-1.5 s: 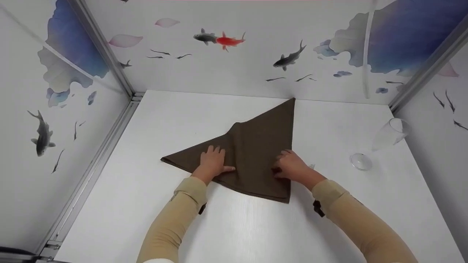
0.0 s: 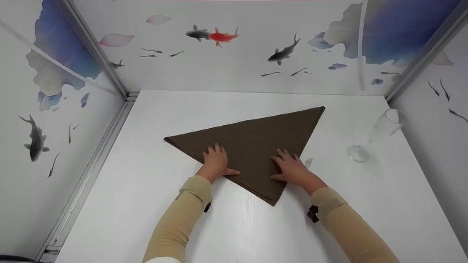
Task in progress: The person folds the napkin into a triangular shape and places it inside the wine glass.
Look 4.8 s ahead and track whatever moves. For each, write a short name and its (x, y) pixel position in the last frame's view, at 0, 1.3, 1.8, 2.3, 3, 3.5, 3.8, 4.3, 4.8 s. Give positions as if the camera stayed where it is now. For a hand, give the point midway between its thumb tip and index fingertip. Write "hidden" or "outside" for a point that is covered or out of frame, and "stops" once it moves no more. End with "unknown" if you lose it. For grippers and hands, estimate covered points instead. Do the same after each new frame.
left hand: (233, 160) (239, 155) (248, 165) (254, 178) (256, 192) (259, 196) (257, 198) (258, 201) (259, 196)
right hand: (275, 167) (276, 172) (273, 180) (270, 195) (267, 200) (265, 205) (266, 205) (267, 204) (266, 198)

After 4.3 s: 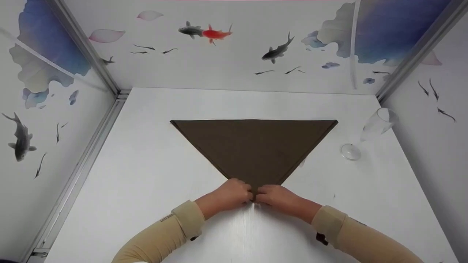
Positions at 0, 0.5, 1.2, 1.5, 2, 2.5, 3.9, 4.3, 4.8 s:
left hand: (251, 200) (253, 194) (255, 191) (254, 190) (256, 188) (258, 184) stops
right hand: (260, 202) (260, 197) (259, 191) (260, 191) (261, 189) (266, 186) (264, 189) (263, 186) (265, 183)

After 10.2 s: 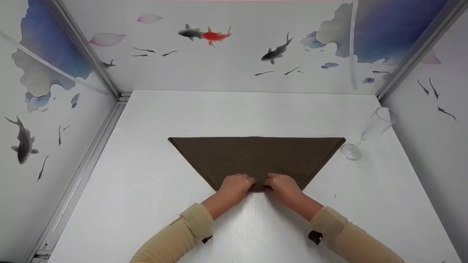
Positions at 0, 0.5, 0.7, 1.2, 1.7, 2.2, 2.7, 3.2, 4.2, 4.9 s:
left hand: (253, 187) (248, 183) (249, 182) (249, 187) (248, 189) (246, 182) (246, 180) (246, 185) (245, 187) (244, 180)

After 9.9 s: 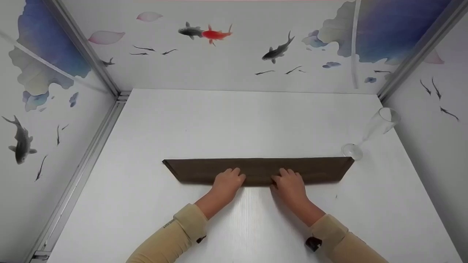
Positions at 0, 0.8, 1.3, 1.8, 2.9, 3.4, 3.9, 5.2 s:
left hand: (241, 182) (241, 185) (241, 181) (240, 175) (240, 183) (243, 180) (244, 176) (252, 173)

